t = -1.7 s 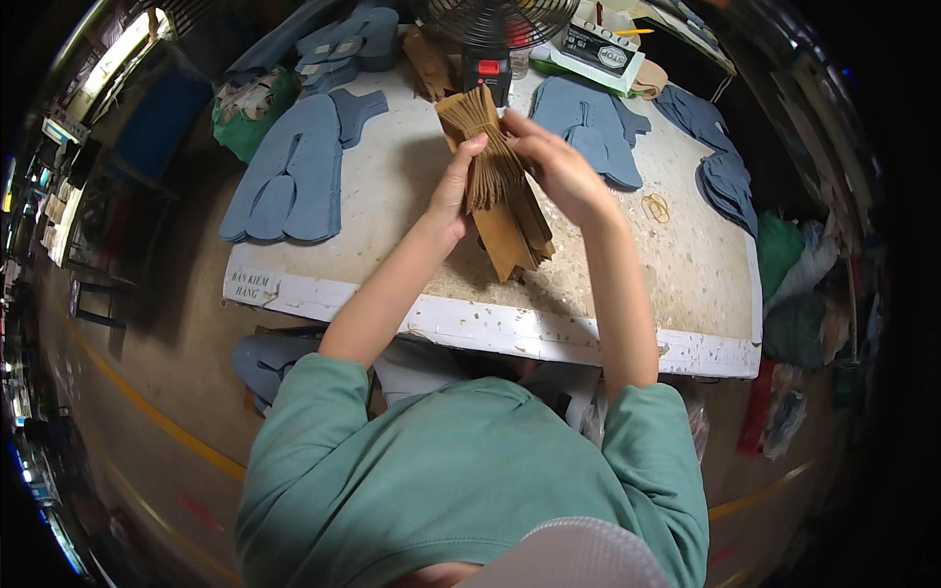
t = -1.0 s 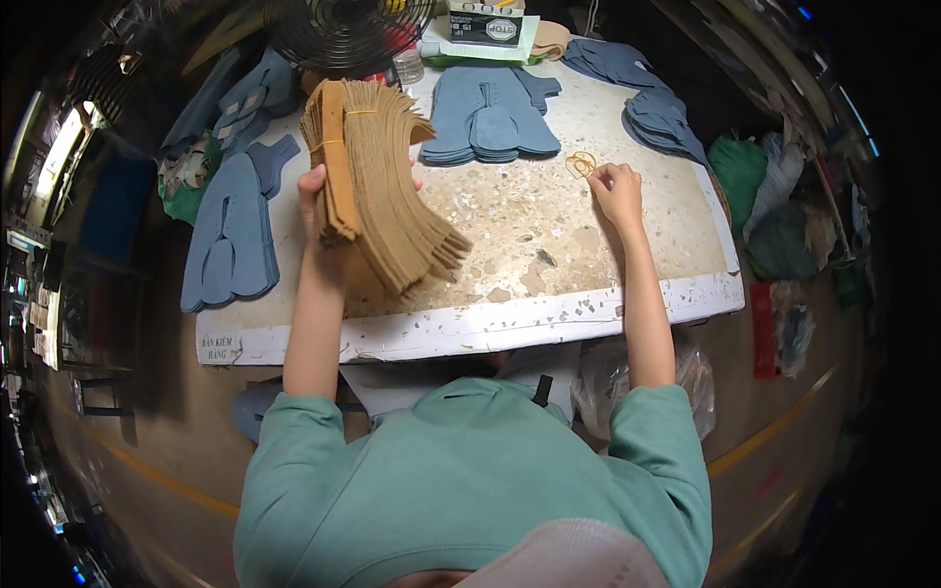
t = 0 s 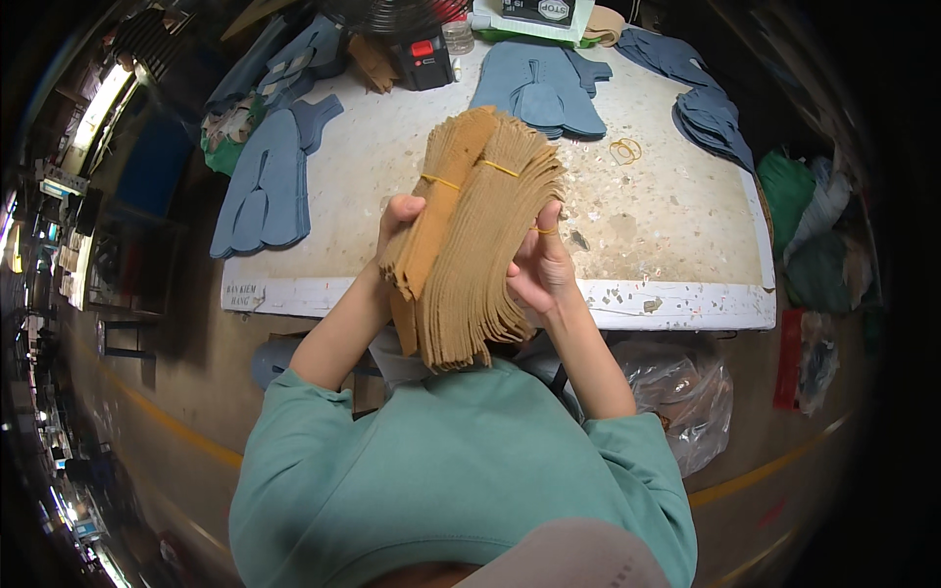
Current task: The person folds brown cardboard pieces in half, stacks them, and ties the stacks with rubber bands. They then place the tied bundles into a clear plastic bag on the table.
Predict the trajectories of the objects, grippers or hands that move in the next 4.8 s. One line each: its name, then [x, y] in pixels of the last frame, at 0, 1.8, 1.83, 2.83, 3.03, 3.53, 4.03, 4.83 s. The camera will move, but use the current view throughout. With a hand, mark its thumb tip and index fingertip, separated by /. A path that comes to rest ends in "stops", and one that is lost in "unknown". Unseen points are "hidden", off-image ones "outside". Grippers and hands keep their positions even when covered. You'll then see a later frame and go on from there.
rubber-banded stack of brown pieces: [470, 235] [423, 252] [425, 260] [456, 212] [348, 175] [150, 352] [173, 283] [203, 294]
yellow rubber band: [547, 231] [415, 274] [418, 280] [451, 164] [312, 149] [127, 327] [157, 270] hidden
left hand: [393, 190]/[485, 179] [390, 204]/[464, 222] [411, 213]/[470, 241] [391, 211]/[371, 179] [381, 278]/[326, 204] [184, 365]/[158, 352] [196, 280]/[185, 274] [179, 260]/[185, 251]
right hand: [567, 196]/[501, 183] [586, 221]/[498, 157] [577, 220]/[500, 147] [500, 163]/[467, 162] [380, 125]/[355, 138] [278, 296]/[254, 287] [287, 294]/[265, 282] unknown

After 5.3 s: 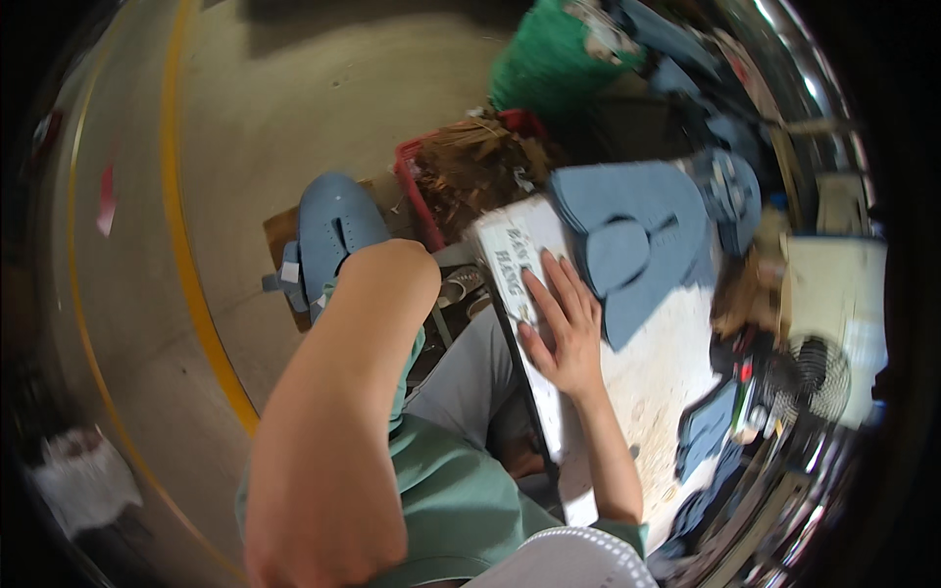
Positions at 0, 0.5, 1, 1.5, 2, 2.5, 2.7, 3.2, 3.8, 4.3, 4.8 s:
clear plastic bag: outside outside [506, 573] [514, 583] outside outside outside stops
string-tied bundle of brown pieces: hidden hidden hidden hidden outside [520, 559] [513, 554] [523, 580] outside outside outside
left hand: [429, 466]/[449, 470] outside [525, 555]/[525, 554] [526, 520]/[542, 510] [523, 545]/[544, 555] outside/[568, 586] [568, 587]/[574, 585] outside [578, 584]/[590, 568] [583, 575]/[582, 575] [582, 581]/[582, 579]
right hand: [524, 325]/[529, 275] [524, 335]/[551, 305] [494, 570]/[498, 570] [507, 530]/[505, 522] outside [518, 547]/[505, 557] [506, 547]/[497, 549] [508, 586]/outside outside [617, 587]/outside [507, 523]/[511, 519]

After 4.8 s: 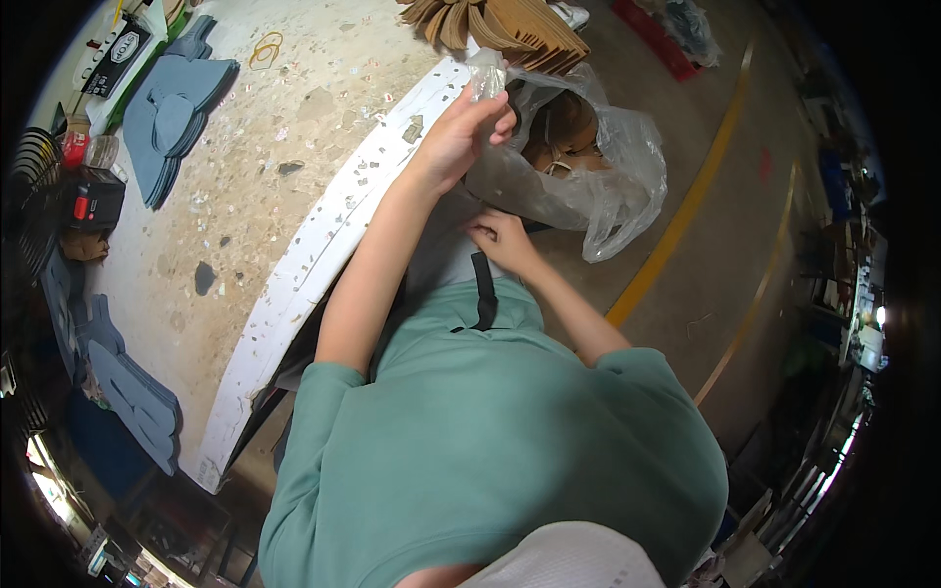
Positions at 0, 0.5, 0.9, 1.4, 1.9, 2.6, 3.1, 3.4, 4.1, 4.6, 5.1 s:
clear plastic bag: [576, 169] [594, 169] [589, 164] [608, 150] [603, 180] [576, 167] [607, 180] [617, 190] [605, 192] [597, 188] [555, 227]
string-tied bundle of brown pieces: [563, 129] [553, 137] [549, 139] [662, 148] [778, 194] outside [532, 35] stops
string-tied bundle of brown pieces: hidden hidden hidden [588, 160] [588, 160] [588, 160] [588, 160] [598, 173] [575, 166] [553, 183] [537, 217]
left hand: [505, 93]/[510, 84] [528, 122]/[524, 79] [527, 119]/[521, 75] [593, 115]/[587, 80] [540, 157]/[531, 119] [471, 126]/[486, 144] [558, 149]/[552, 121] [603, 194]/[588, 141] [574, 157]/[563, 91] [556, 192]/[548, 104] [517, 351]/[520, 166]
right hand: [466, 232]/[461, 224] [544, 131]/[545, 107] [547, 156]/[546, 133] [671, 171]/[685, 143] [795, 208]/[799, 182] outside [565, 173]/[564, 160] [607, 207]/[611, 177] [579, 174]/[582, 142] [567, 175]/[565, 154] [570, 208]/[559, 177]

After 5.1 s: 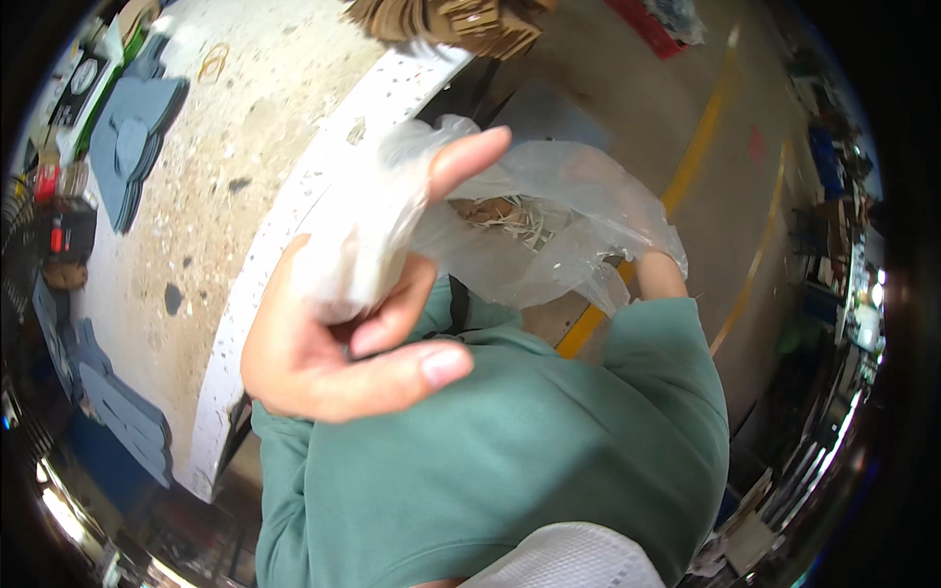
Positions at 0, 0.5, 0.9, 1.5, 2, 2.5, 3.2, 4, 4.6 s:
clear plastic bag: [522, 220] [586, 185] [625, 126] [590, 167] [604, 176] [568, 184] [600, 189] [547, 187] [523, 179]
string-tied bundle of brown pieces: [493, 216] [551, 192] [777, 212] [564, 175] [547, 153] [550, 162] [582, 165] hidden outside
left hand: [435, 390]/[442, 173] [258, 535]/[230, 218] unknown
right hand: [546, 195]/[534, 163] [644, 101]/[655, 83] [789, 94]/[799, 87] [589, 199]/[589, 182] [529, 145]/[547, 103] [531, 140]/[536, 97] [618, 175]/[601, 109] unknown

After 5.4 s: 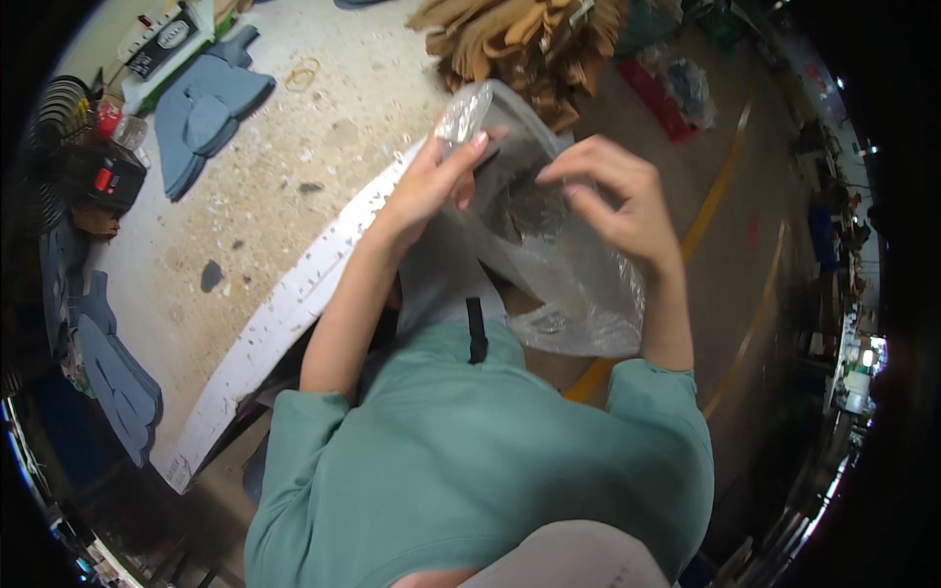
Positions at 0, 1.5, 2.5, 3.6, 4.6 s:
clear plastic bag: [556, 243] [573, 246] [527, 250] [431, 289] [575, 232]
small flat brown piece: hidden hidden [548, 255] [148, 213] [145, 218]
left hand: [490, 139]/[495, 125] [545, 230]/[530, 175] [471, 168]/[453, 130] [404, 220]/[387, 186] [447, 363]/[554, 153]
right hand: [577, 196]/[558, 181] [575, 224]/[574, 219] [560, 236]/[559, 229] [148, 195]/[149, 193] [605, 211]/[609, 181]

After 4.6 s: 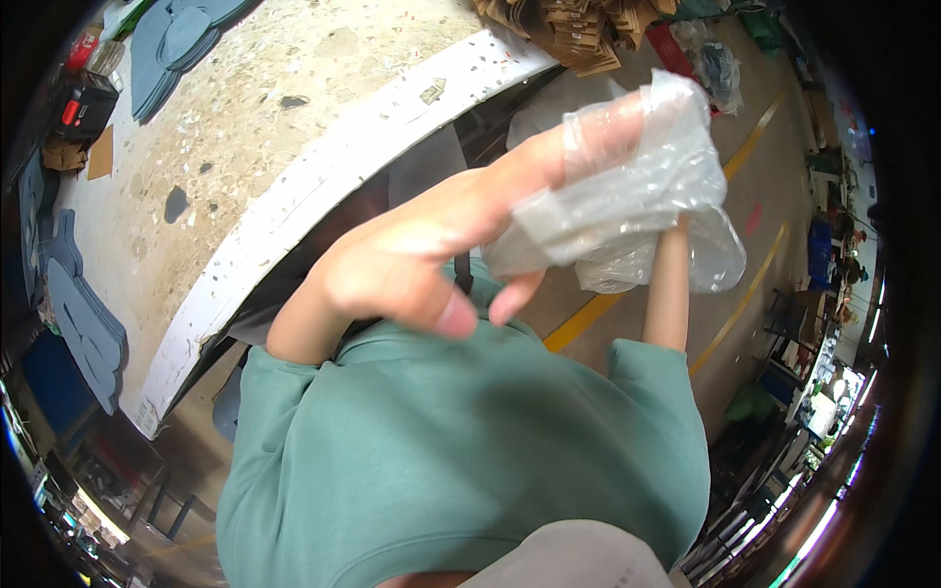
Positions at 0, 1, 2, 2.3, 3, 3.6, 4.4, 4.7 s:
clear plastic bag: [640, 206] [595, 164] [613, 185] [612, 191] [610, 182] [577, 163] [525, 133] [513, 153]
bunch of white tie strings: [559, 172] [559, 172] [559, 172] [548, 188] [559, 175] [761, 238] outside outside
left hand: [443, 343]/[621, 97] [497, 209]/[539, 78] [500, 237]/[549, 89] [508, 237]/[553, 91] [509, 231]/[552, 89] [489, 132]/[477, 45] [394, 114]/[360, 80] [372, 151]/[323, 107]
right hand: [621, 170]/[629, 140] [577, 180]/[575, 165] [535, 158]/[542, 133] [541, 207]/[542, 182] [561, 190]/[562, 176] [645, 171]/[637, 155] outside outside

